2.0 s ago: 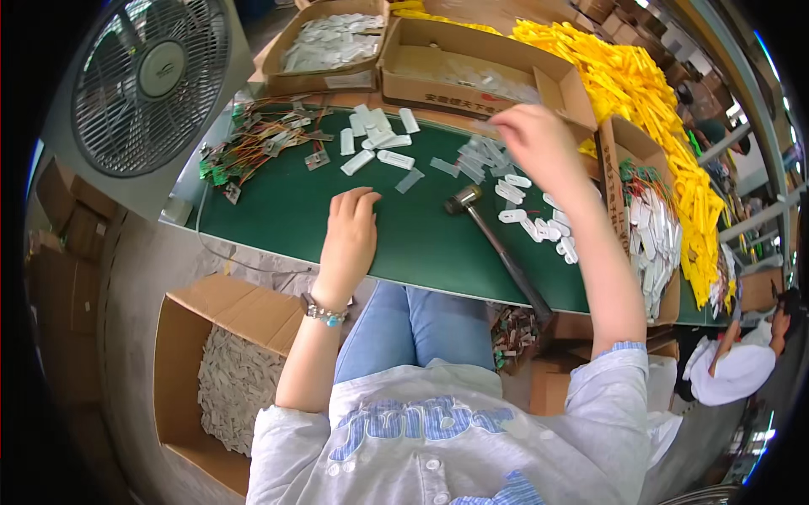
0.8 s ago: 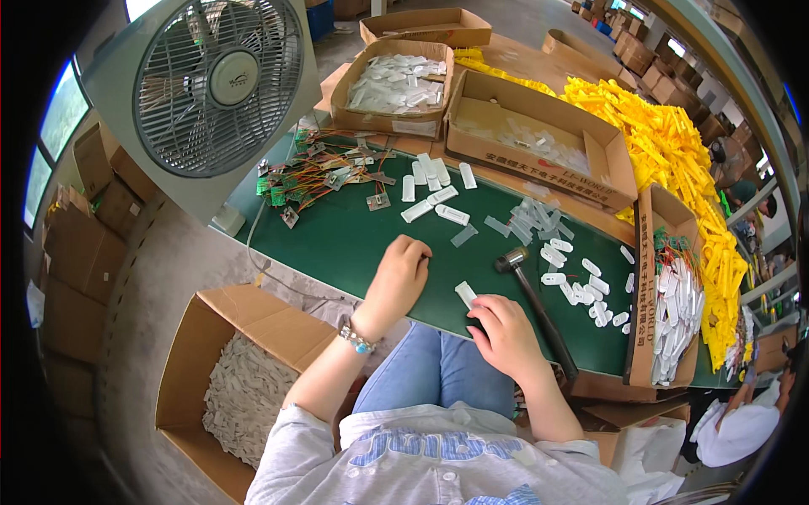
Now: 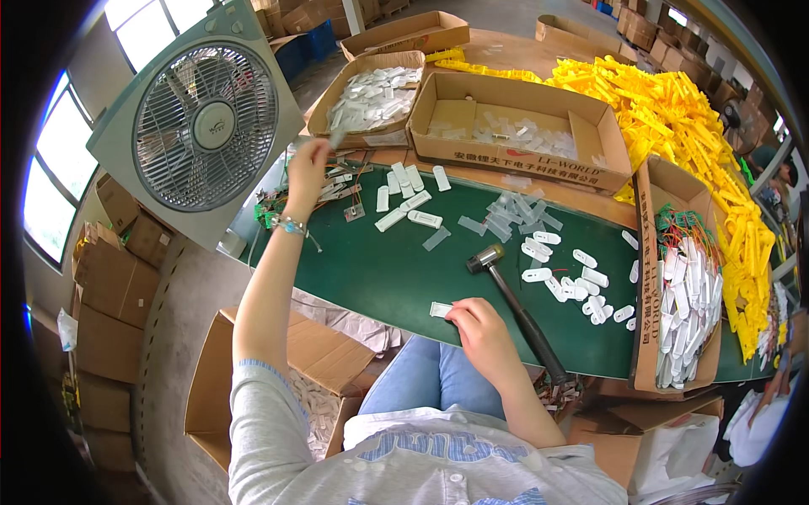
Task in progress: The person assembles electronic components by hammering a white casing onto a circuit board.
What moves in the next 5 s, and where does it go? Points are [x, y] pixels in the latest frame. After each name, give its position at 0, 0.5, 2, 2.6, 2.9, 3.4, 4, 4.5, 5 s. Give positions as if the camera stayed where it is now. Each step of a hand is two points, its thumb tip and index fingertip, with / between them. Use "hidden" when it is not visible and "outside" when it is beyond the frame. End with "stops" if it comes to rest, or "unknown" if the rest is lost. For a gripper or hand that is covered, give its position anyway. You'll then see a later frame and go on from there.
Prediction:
white plastic casing: [442, 311] [445, 310] hidden [464, 306] [464, 307] [455, 304] [450, 301] [456, 303] [460, 301]
green circuit board wired to a white plate: [322, 151] [328, 133] [280, 144] [421, 283] [399, 277] [385, 285] [381, 287] [381, 291] [389, 293]
left hand: [328, 149]/[329, 147] [318, 112]/[325, 112] [246, 140]/[253, 130] [432, 258]/[440, 250] [450, 290]/[449, 285] [444, 295]/[441, 289] [422, 292]/[419, 288] [434, 309]/[441, 300] [447, 314]/[452, 304]

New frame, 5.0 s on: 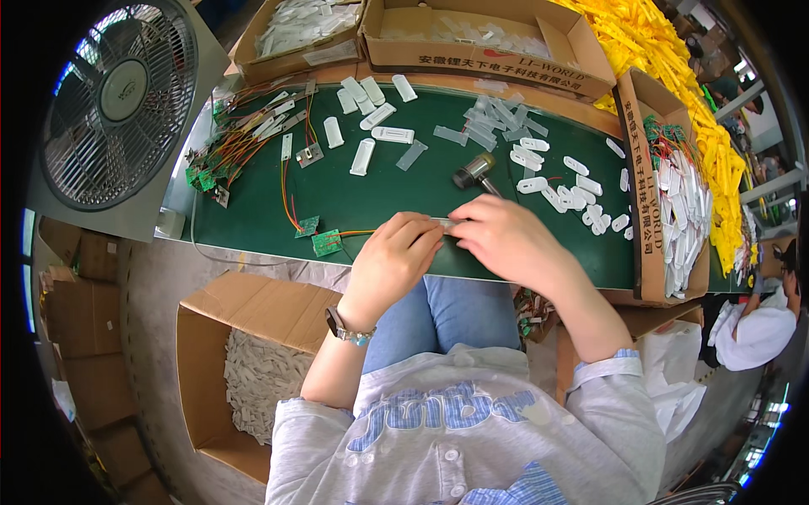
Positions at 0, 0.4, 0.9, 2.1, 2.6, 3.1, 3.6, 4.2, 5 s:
white plastic casing: [449, 226] [456, 224] [453, 226] [426, 228] [434, 227] [433, 227] [431, 230] [433, 233] [436, 225]
green circuit board wired to a white plate: [363, 232] [364, 230] [362, 232] [343, 235] [339, 239] [348, 236] [382, 201] [378, 203] [380, 196]
clear plastic strip: [450, 135] [449, 132] [457, 142] [442, 201] stops
left hand: [435, 244]/[440, 231] [437, 242]/[443, 231] [428, 245]/[437, 231] [410, 239]/[415, 232] [414, 235]/[415, 231] [411, 243]/[417, 238] [416, 242]/[423, 217] [413, 244]/[429, 216] [423, 237]/[435, 215]
right hand: [466, 241]/[456, 231] [452, 136]/[452, 120] [460, 143]/[457, 129] [438, 249]/[437, 243] [451, 248]/[442, 236] [450, 246]/[442, 233] [450, 248]/[442, 239] [447, 252]/[441, 242] [448, 242]/[445, 234]

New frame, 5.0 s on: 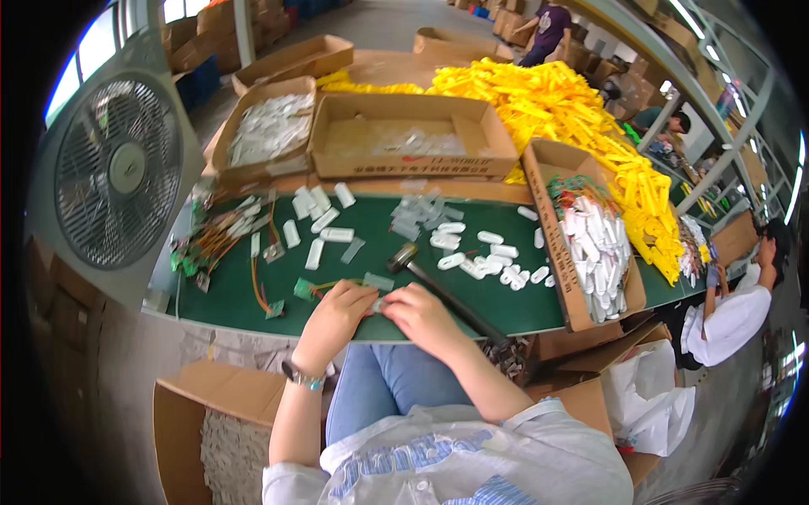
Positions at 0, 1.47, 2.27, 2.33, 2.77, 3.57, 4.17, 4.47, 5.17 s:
white plastic casing: [378, 304] [387, 296] [393, 309] [392, 311] [394, 316] [389, 295] [392, 293] hidden hidden
green circuit board wired to a white plate: [331, 284] [337, 278] [352, 288] [352, 290] [357, 300] [338, 281] [338, 278] hidden hidden
left hand: [369, 315]/[376, 295] [383, 305]/[384, 287] [382, 322]/[384, 297] [380, 324]/[384, 300] [375, 332]/[385, 305] [385, 307]/[384, 289] [392, 303]/[385, 293] [388, 289]/[384, 280] [370, 287]/[373, 268]
right hand: [390, 317]/[386, 311] [401, 302]/[397, 298] [411, 320]/[399, 310] [410, 322]/[399, 313] [409, 329]/[399, 317] [405, 303]/[395, 296] [407, 300]/[391, 295] [415, 292]/[407, 293] [405, 275]/[400, 276]

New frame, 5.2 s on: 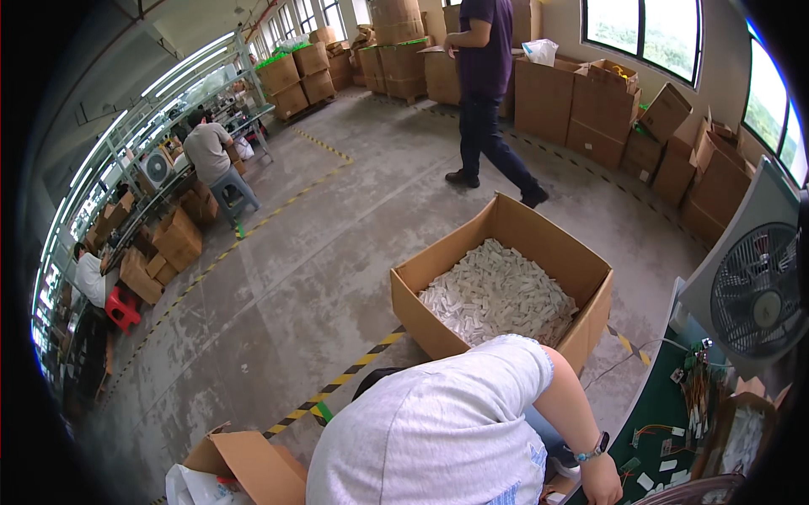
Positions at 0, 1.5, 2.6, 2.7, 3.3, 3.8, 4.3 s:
left hand: outside outside [583, 501]/outside [584, 497]/outside [576, 503]/outside stops

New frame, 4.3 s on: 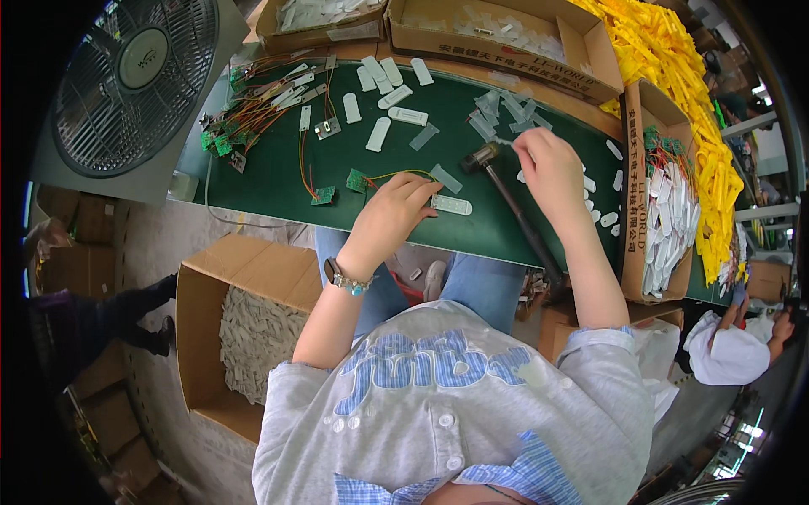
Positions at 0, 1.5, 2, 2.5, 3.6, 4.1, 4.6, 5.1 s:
white plastic casing: [451, 205] [457, 178] [460, 185] [456, 196] [448, 201] [450, 201] [456, 190] hidden
green circuit board wired to a white plate: [397, 174] [391, 152] [394, 158] [391, 167] [392, 170] [390, 172] [386, 163] hidden
black-handled hammer: [516, 211] hidden hidden [534, 200] [531, 201] [532, 205] hidden hidden
left hand: [434, 212]/[439, 185] [453, 189]/[448, 166] [455, 198]/[451, 179] [441, 203]/[446, 182] [429, 208]/[436, 188] [432, 209]/[439, 187] [448, 198]/[447, 179] [450, 177]/[447, 157]
right hand: [518, 149]/[521, 146] [505, 190]/[492, 182] [488, 174]/[480, 163] [488, 186]/[481, 168] [478, 197]/[474, 175] [482, 195]/[476, 175] [494, 179]/[486, 162] unknown

